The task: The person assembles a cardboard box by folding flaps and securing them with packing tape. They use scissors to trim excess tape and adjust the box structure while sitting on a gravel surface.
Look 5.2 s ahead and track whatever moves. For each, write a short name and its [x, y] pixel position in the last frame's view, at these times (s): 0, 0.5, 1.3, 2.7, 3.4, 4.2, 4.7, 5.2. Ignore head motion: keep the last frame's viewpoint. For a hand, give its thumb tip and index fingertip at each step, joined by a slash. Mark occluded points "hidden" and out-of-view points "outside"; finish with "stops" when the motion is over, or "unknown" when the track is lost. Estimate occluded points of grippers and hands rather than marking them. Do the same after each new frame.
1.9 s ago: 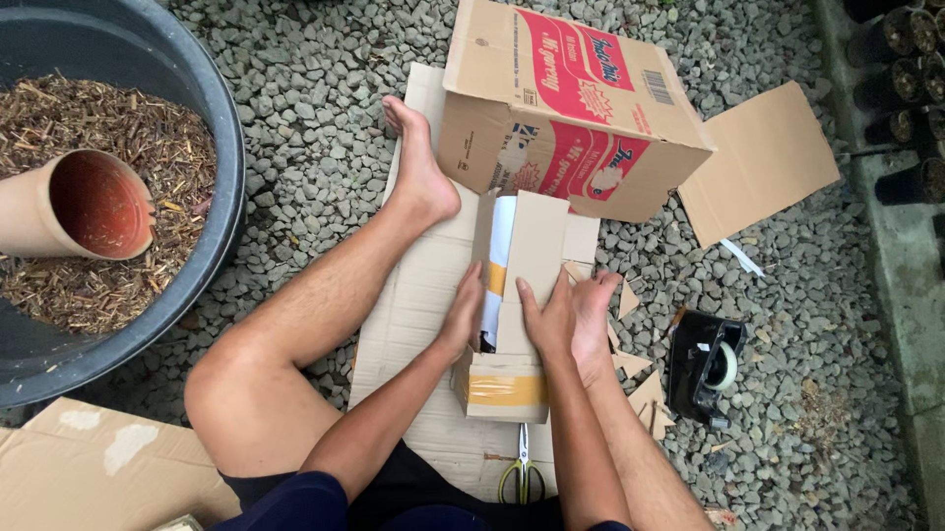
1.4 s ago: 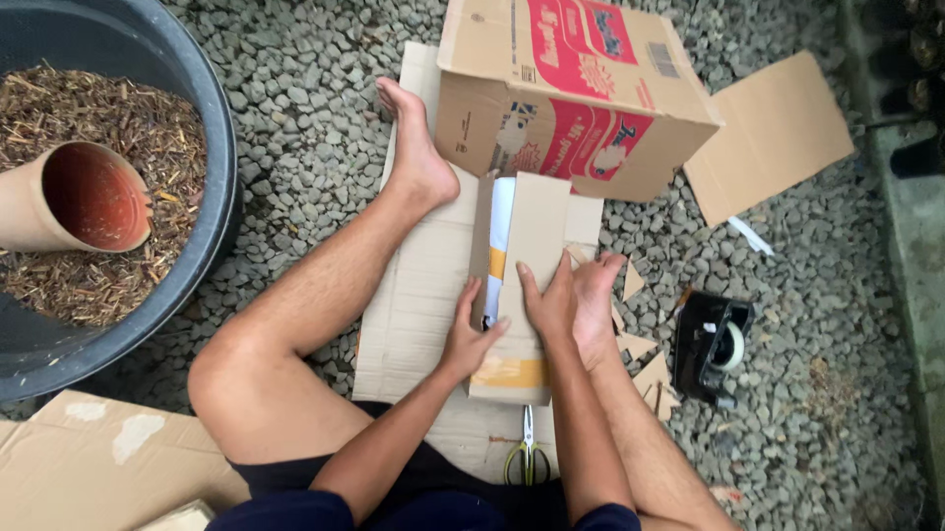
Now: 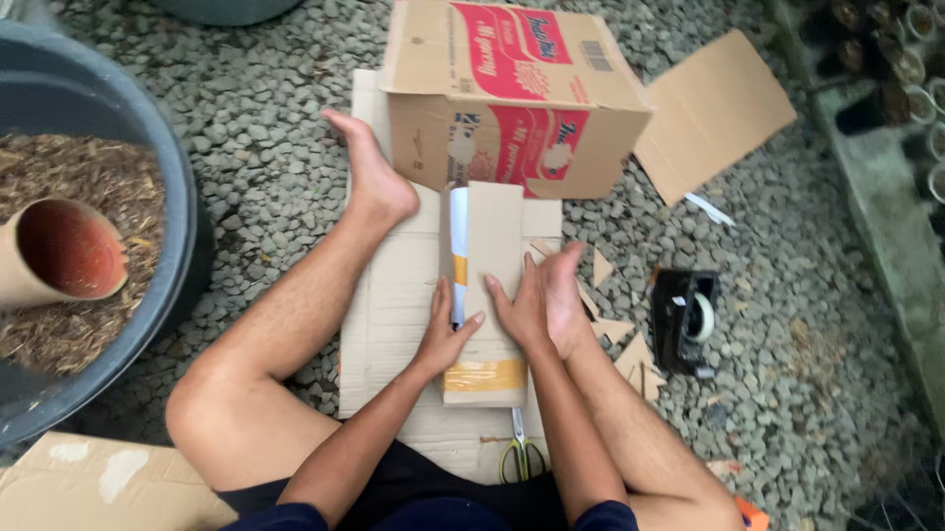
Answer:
orange and blue packing tape dispenser: [750, 515] [750, 515] hidden [482, 230] [472, 223] [464, 221] [506, 217] [571, 222]
left hand: [478, 316]/[440, 279] [475, 321]/[437, 279] [492, 360]/[473, 316] [443, 227]/[449, 230] [446, 222]/[432, 204] [482, 195]/[476, 196] [477, 191]/[472, 193] [476, 189]/[470, 192]
right hand: [511, 266]/[514, 245] [675, 330]/[719, 338] [579, 256]/[500, 255] [500, 265]/[515, 229] [485, 249]/[494, 211] [484, 250]/[488, 210] [528, 246]/[531, 207] [590, 251]/[593, 215]

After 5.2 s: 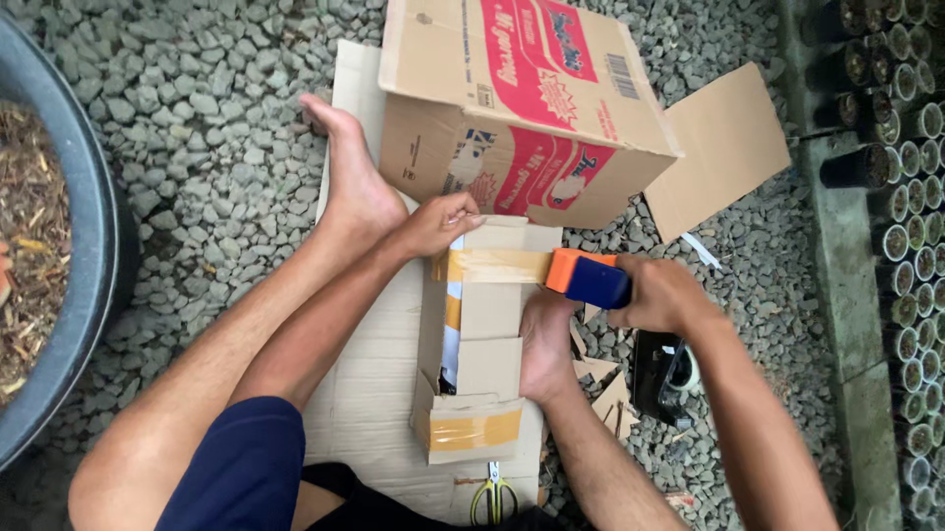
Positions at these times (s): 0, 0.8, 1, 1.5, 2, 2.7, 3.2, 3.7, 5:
small taped cardboard box: [475, 336] [479, 349] [483, 347] [482, 347] [478, 352] [485, 373] [479, 379] [522, 384] [564, 219]
orange and blue packing tape dispenser: [588, 279] [567, 280] [583, 282] [608, 291] [590, 264] [638, 426] [628, 429] stops
left hand: [480, 222]/[472, 222] [519, 278]/[526, 264] [520, 281]/[525, 272] [518, 278]/[532, 275] [515, 298]/[506, 284] [527, 379]/[538, 355] [407, 418]/[409, 400] [496, 448]/[445, 404] [504, 294]/[486, 188]
right hand: [611, 321]/[616, 277] [583, 314]/[586, 267] [600, 320]/[604, 276] [597, 315]/[631, 285] [580, 260]/[614, 262] [619, 438]/[633, 451] [613, 344]/[515, 322] [488, 501]/[569, 466] [586, 264]/[601, 265]

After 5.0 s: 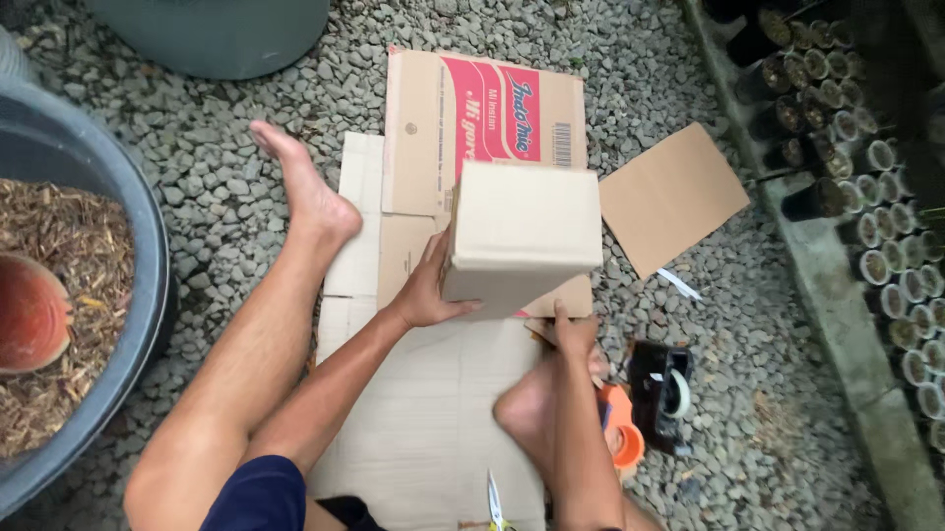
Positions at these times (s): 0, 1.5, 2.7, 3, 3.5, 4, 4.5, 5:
small taped cardboard box: [521, 239] [584, 288] [526, 320] [447, 336] [448, 368] stops
Indomie printed cardboard carton: [484, 155] [411, 207] [545, 97] [564, 133] [571, 159] [550, 190] [520, 222] [522, 217]
yellow-handled scissors: [496, 509] [496, 509] [496, 509] [496, 509] [496, 509] [496, 509] [496, 509] outside
left hand: [478, 309]/[456, 220] [547, 356]/[492, 281] [430, 154]/[435, 145] [419, 160]/[424, 153] [432, 185]/[438, 180] [417, 211]/[435, 220] [426, 243]/[430, 250] [395, 242]/[421, 227]
right hand: [564, 292]/[581, 295] [683, 283]/[677, 257] [552, 432]/[547, 390] [434, 459]/[455, 409] [538, 382]/[534, 362] [551, 290]/[597, 269] [570, 339]/[596, 320] [583, 373]/[540, 347]

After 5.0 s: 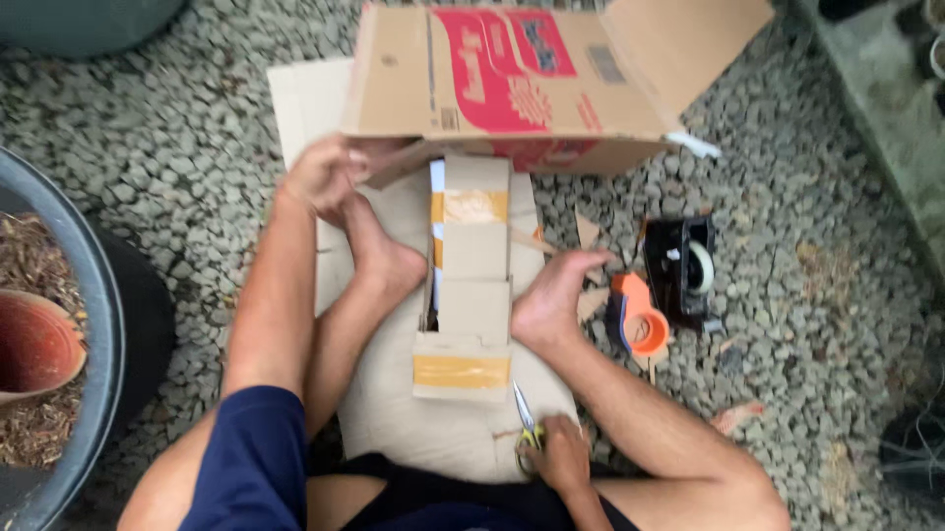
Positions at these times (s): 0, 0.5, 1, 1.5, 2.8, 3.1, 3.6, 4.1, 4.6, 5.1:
Indomie printed cardboard carton: [505, 81] [507, 72] [486, 75] [484, 81] [486, 102] [491, 107] [494, 107] [501, 108] [504, 114] [493, 104]
yellow-handled scissors: [529, 428] [582, 368] [536, 274] [525, 262] [487, 201] [480, 199] [453, 207] [449, 237] [441, 237] [444, 242]
left hand: [360, 156]/[387, 128] [429, 116]/[441, 108] [393, 69]/[414, 81] [364, 76]/[392, 87] [349, 145]/[386, 149] [349, 151]/[381, 156] [356, 160]/[382, 165] [368, 177]/[378, 181] [378, 183]/[381, 185] [374, 167]/[377, 168]
right hand: [607, 256]/[557, 234] [577, 367]/[575, 338] [549, 278]/[544, 268] [543, 265]/[543, 255] [472, 208]/[470, 217] [466, 207]/[462, 215] [437, 221]/[434, 228] [587, 241]/[551, 233] [596, 247]/[574, 240] [596, 253]/[571, 248]

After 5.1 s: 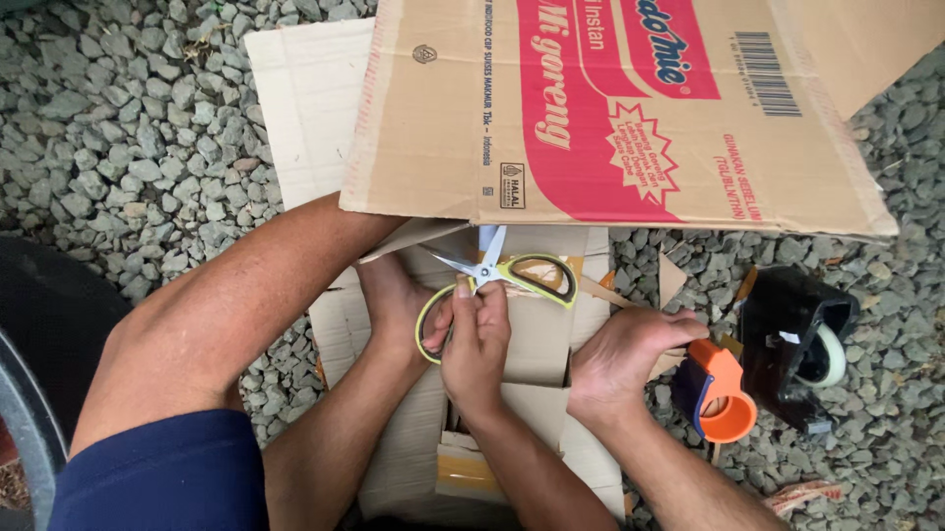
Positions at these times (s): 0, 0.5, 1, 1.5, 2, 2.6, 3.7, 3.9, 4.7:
small taped cardboard box: [524, 361] [524, 361] [524, 361] [524, 361] [524, 361] [524, 361] [524, 361] [524, 361] [501, 369]
Indomie printed cardboard carton: [605, 115] [609, 106] [604, 116] [603, 122] [608, 113] [611, 121] [620, 114] [623, 121] [605, 134]
yellow-handled scissors: [489, 276] [485, 272] [616, 307] [614, 271] [651, 266] [684, 287] [827, 392] stops
left hand: [406, 226]/[408, 213] [409, 223]/[407, 200] [382, 188]/[426, 174] [401, 182]/[436, 168] [425, 147]/[464, 138] [465, 98]/[505, 97] [526, 73]/[535, 72] [550, 138]/[546, 101] [523, 240]/[544, 179]
right hand: [689, 328]/[655, 306] [693, 324]/[643, 299] [628, 332]/[636, 299] [632, 300]/[628, 258] [668, 297]/[667, 250] [700, 318]/[705, 277] [553, 340]/[621, 293] [517, 297]/[590, 250] [538, 276]/[557, 257]

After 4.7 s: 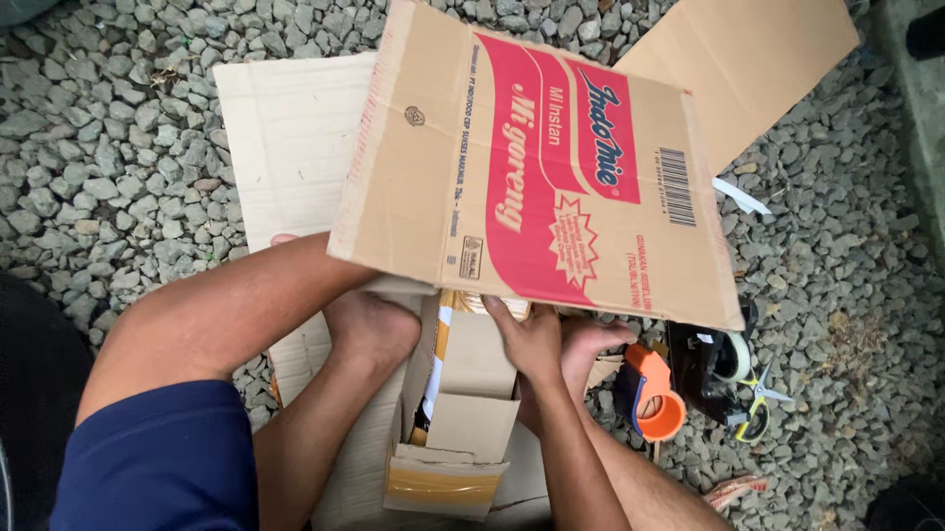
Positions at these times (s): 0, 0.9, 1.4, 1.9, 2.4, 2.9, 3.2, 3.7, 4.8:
small taped cardboard box: [461, 386] [441, 403] hidden hidden hidden hidden hidden hidden [686, 471]
Indomie printed cardboard carton: [539, 170] [621, 155] [487, 436] [485, 392] [488, 371] [491, 373] [498, 380] [587, 404] outside
left hand: [474, 263]/[490, 210] [460, 298]/[484, 243] [502, 309]/[536, 253] [512, 297]/[551, 250] [512, 287]/[541, 229] [475, 494]/[511, 433] outside/[486, 498] outside outside
right hand: [491, 297]/[507, 280] [724, 320]/[724, 309] [661, 468]/[650, 448] outside/[570, 526] [472, 487]/[478, 457] [469, 442]/[479, 407] [477, 430]/[486, 389] [510, 448]/[551, 390] outside/[904, 530]

